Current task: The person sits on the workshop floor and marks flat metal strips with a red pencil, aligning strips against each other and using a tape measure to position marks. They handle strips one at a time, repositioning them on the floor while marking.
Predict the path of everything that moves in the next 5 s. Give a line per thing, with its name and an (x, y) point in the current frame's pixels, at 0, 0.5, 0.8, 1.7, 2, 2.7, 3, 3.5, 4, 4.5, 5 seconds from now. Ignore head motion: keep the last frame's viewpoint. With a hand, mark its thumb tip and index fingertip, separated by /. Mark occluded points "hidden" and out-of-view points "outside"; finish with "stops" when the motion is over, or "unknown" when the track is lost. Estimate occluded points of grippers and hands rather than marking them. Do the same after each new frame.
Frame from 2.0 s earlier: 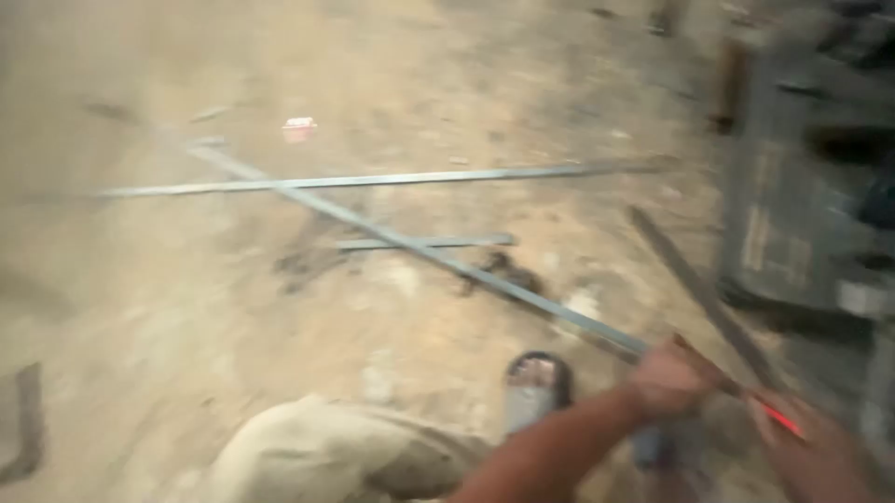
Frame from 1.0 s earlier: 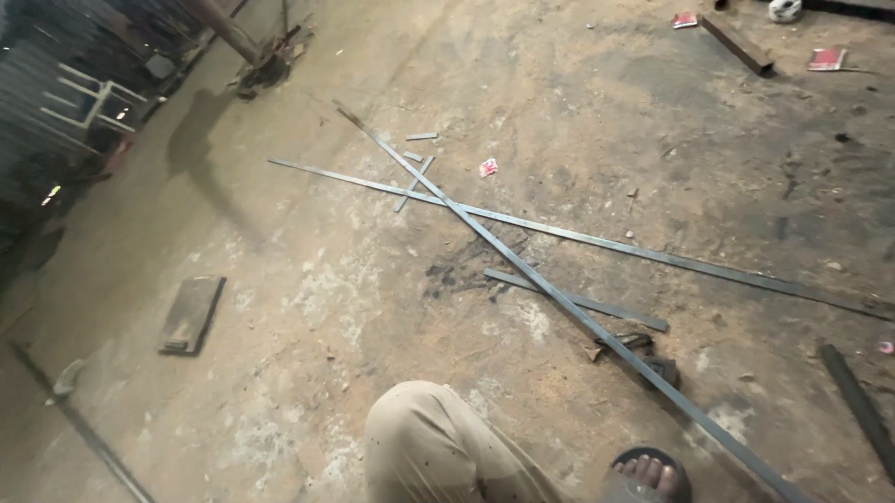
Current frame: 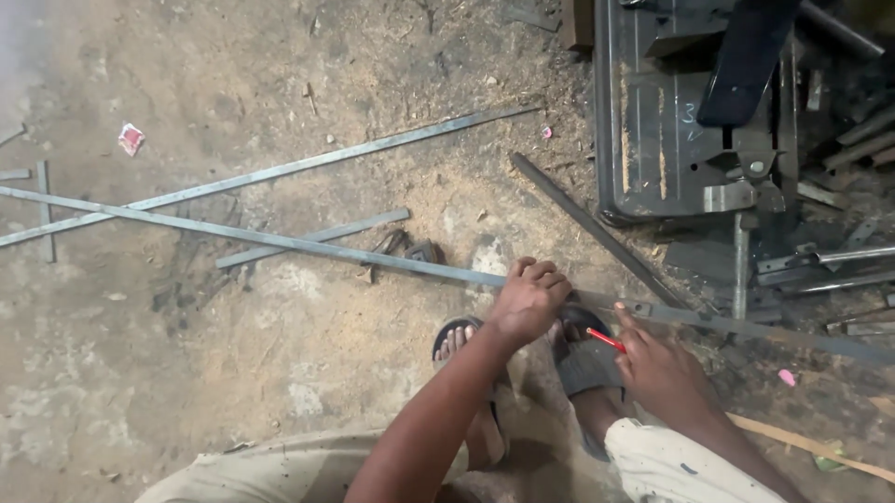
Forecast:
red pencil: (606, 340) (646, 323) (608, 325) (600, 320) (604, 324) (610, 321) (595, 307) (721, 301) (688, 314) (617, 302) (609, 304)
short metal template piece with holes: (604, 300) (597, 306) (592, 303) (591, 303) (590, 302) (592, 303) (592, 303) (707, 284) (685, 304) (616, 292) (607, 295)
left hand: (557, 301)/(566, 289) (565, 304)/(564, 299) (567, 305)/(567, 301) (567, 306)/(568, 303) (568, 308)/(569, 304) (567, 308)/(569, 302) (563, 309)/(568, 301) (556, 302)/(567, 287) (501, 281)/(507, 277) (495, 283)/(500, 269) (496, 286)/(498, 273)
right hand: (621, 360)/(623, 335) (627, 320)/(622, 315) (590, 326)/(588, 305) (583, 324)/(578, 305) (587, 327)/(579, 306) (596, 322)/(592, 304) (612, 325)/(608, 293) (703, 312)/(710, 286) (699, 328)/(695, 296) (643, 314)/(627, 286) (633, 318)/(618, 292)

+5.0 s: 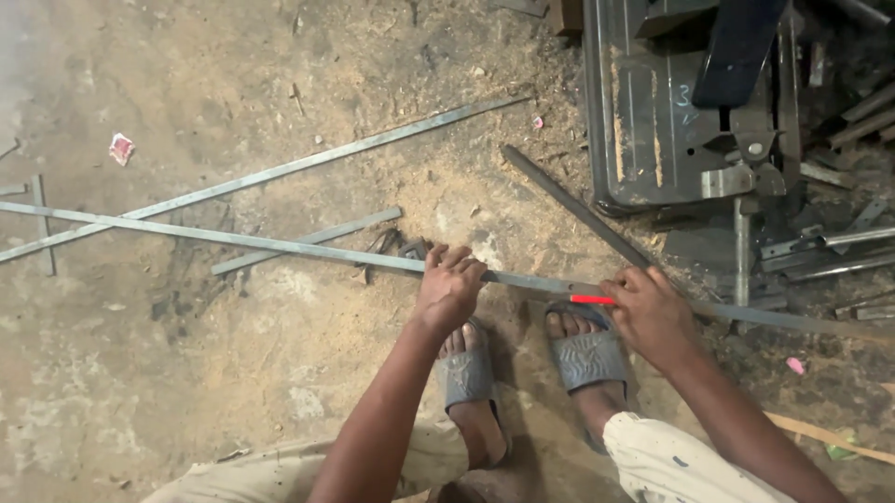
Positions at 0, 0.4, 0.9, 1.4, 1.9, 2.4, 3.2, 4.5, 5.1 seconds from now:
long flat metal strip: (441, 270) (441, 270) (450, 268) (455, 266) (462, 269) (460, 272) (458, 270) stops
red pencil: (593, 299) (592, 300) (620, 303) (621, 309) (685, 323) (714, 337) (707, 343) (674, 315) (673, 322)
short metal template piece with holes: (592, 289) (591, 290) (613, 291) (622, 292) (634, 296) (631, 298) stops
left hand: (480, 282)/(482, 269) (557, 295)/(562, 272) (570, 294)/(578, 283) (595, 299)/(602, 280) (602, 307)/(608, 293) (596, 311)/(605, 289) (597, 313)/(607, 286) (597, 300)/(604, 289) (597, 301)/(602, 291)
right hand: (617, 313)/(602, 286) (620, 311)/(604, 289) (644, 314)/(633, 290) (652, 321)/(638, 290) (685, 314)/(679, 296) (683, 324)/(689, 303) (677, 336)/(676, 319) (651, 317)/(653, 299) (652, 321)/(650, 303)

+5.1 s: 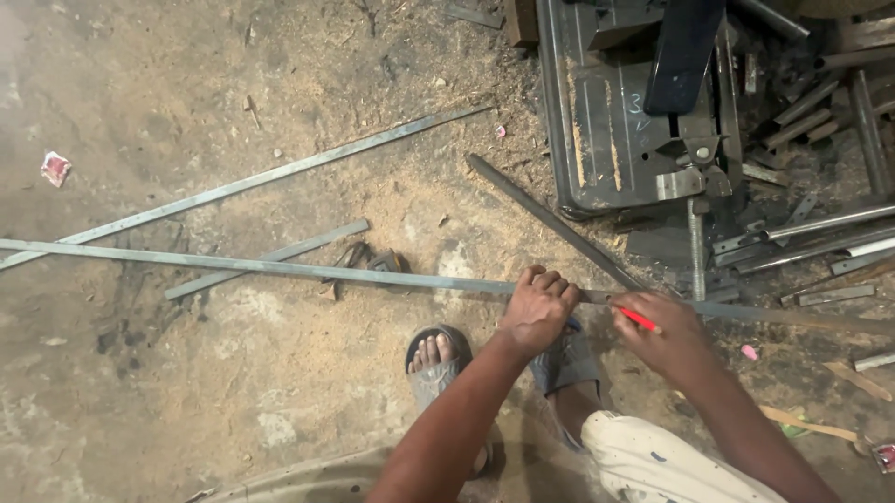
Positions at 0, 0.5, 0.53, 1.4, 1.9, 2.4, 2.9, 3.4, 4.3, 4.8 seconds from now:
red pencil: (638, 319) (644, 310) (658, 306) (628, 324) (580, 330) (580, 326) (583, 310) (569, 304) (566, 308) (562, 290)
short metal template piece with holes: (593, 296) (593, 296) (594, 297) (595, 296) (589, 297) (589, 296) (571, 294) stops
left hand: (566, 303)/(570, 293) (565, 302)/(570, 291) (565, 302)/(570, 291) (566, 318)/(569, 290) (547, 304)/(550, 278) (535, 296)/(540, 283) stops
right hand: (618, 319)/(616, 301) (627, 309)/(627, 298) (632, 304)/(633, 296) (617, 329)/(606, 313) (588, 348)/(584, 313) (587, 345)/(582, 309) (562, 314)/(557, 295) (551, 311)/(547, 292) (552, 315)/(544, 295) (583, 311)/(576, 280)

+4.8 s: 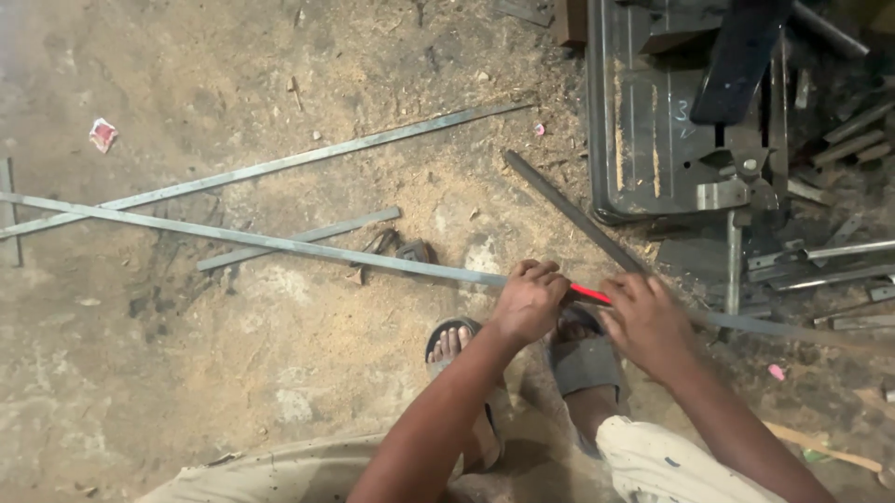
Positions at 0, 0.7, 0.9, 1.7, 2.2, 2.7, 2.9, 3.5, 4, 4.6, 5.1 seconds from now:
long flat metal strip: (441, 271) (441, 274) (438, 272) (428, 268) (412, 263) (386, 260) (380, 262) (406, 260) (436, 264) (419, 258) (414, 260)
red pencil: (590, 293) (737, 302) (734, 306) (616, 296) (594, 297) (591, 295) (590, 301) (603, 304) (619, 311) (739, 317) (710, 327)
short metal template piece with holes: (594, 295) (718, 291) (714, 294) (613, 290) (594, 289) (587, 287) (584, 294) (599, 293) (612, 294) (631, 294) (630, 296)
left hand: (561, 297)/(567, 287) (541, 296)/(547, 282) (533, 292)/(537, 283) (467, 278)/(473, 266) (478, 279)/(477, 266) (472, 280)/(472, 265) (471, 284)/(474, 264) (570, 303)/(580, 286) (578, 295)/(588, 277) (595, 301)/(603, 289) (585, 311)/(603, 292)
right hand: (610, 316)/(605, 284) (712, 309)/(730, 288) (713, 313)/(726, 291) (635, 316)/(627, 289) (621, 311)/(609, 283) (611, 312)/(599, 288) (611, 314)/(598, 290) (626, 316)/(611, 292) (648, 322)/(640, 293) (717, 299)/(705, 289) (680, 318)/(686, 302)

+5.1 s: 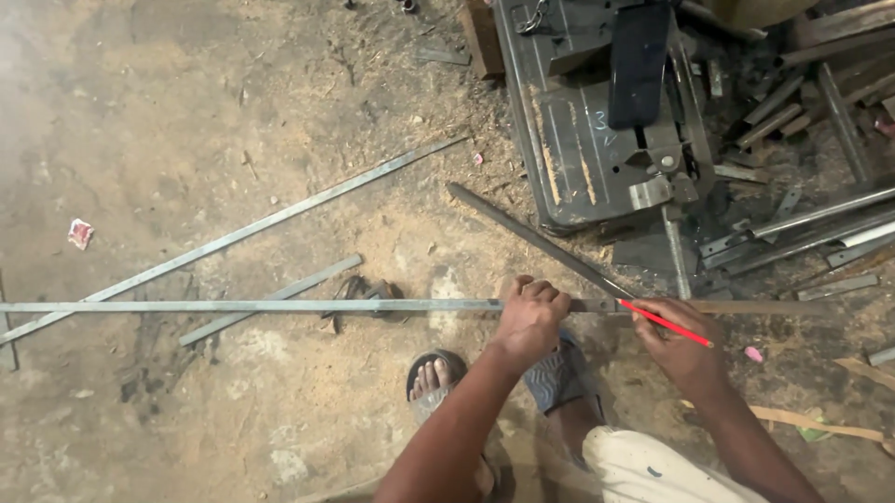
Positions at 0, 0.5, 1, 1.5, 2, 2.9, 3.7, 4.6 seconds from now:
red pencil: (664, 323) (663, 327) (662, 330) (659, 329) (662, 332) (621, 316) (624, 325) (582, 346)
right hand: (637, 318)/(638, 302) (635, 323)/(636, 305) (635, 326)/(632, 308) (634, 329)/(628, 308) (633, 335)/(628, 318) (604, 325)/(603, 305) (610, 329)/(608, 308) (594, 363)/(604, 352)

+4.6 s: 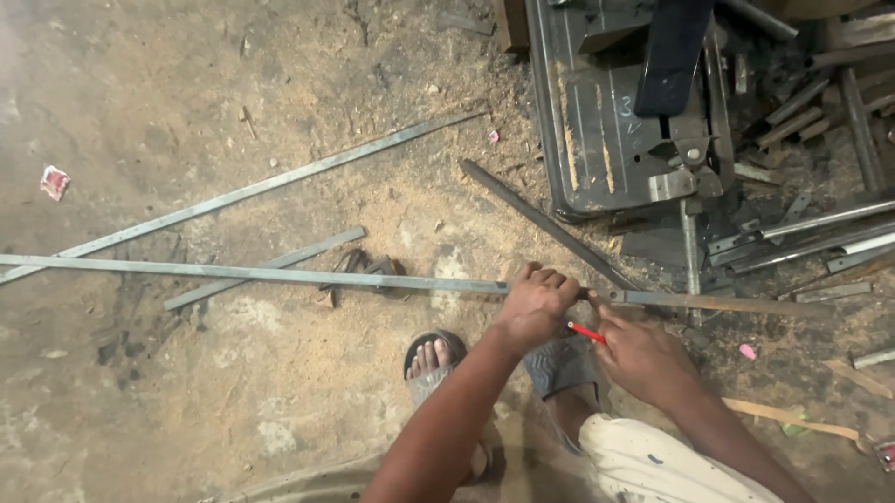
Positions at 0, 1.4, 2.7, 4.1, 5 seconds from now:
long flat metal strip: (385, 281) (378, 281) (380, 282) (378, 282) (357, 280)
red pencil: (587, 333) (572, 304) (593, 297) (762, 294) (752, 308)
short metal template piece with holes: (598, 295) (565, 293) (565, 292) (739, 280) (721, 288)
left hand: (561, 302)/(570, 292) (539, 296)/(543, 290) (536, 293)/(542, 288) (506, 292)/(512, 290) (473, 290)/(478, 284)
right hand: (599, 350)/(609, 340) (557, 311)/(552, 290) (581, 299)/(577, 286) (731, 299)/(746, 282) (737, 316)/(751, 289)

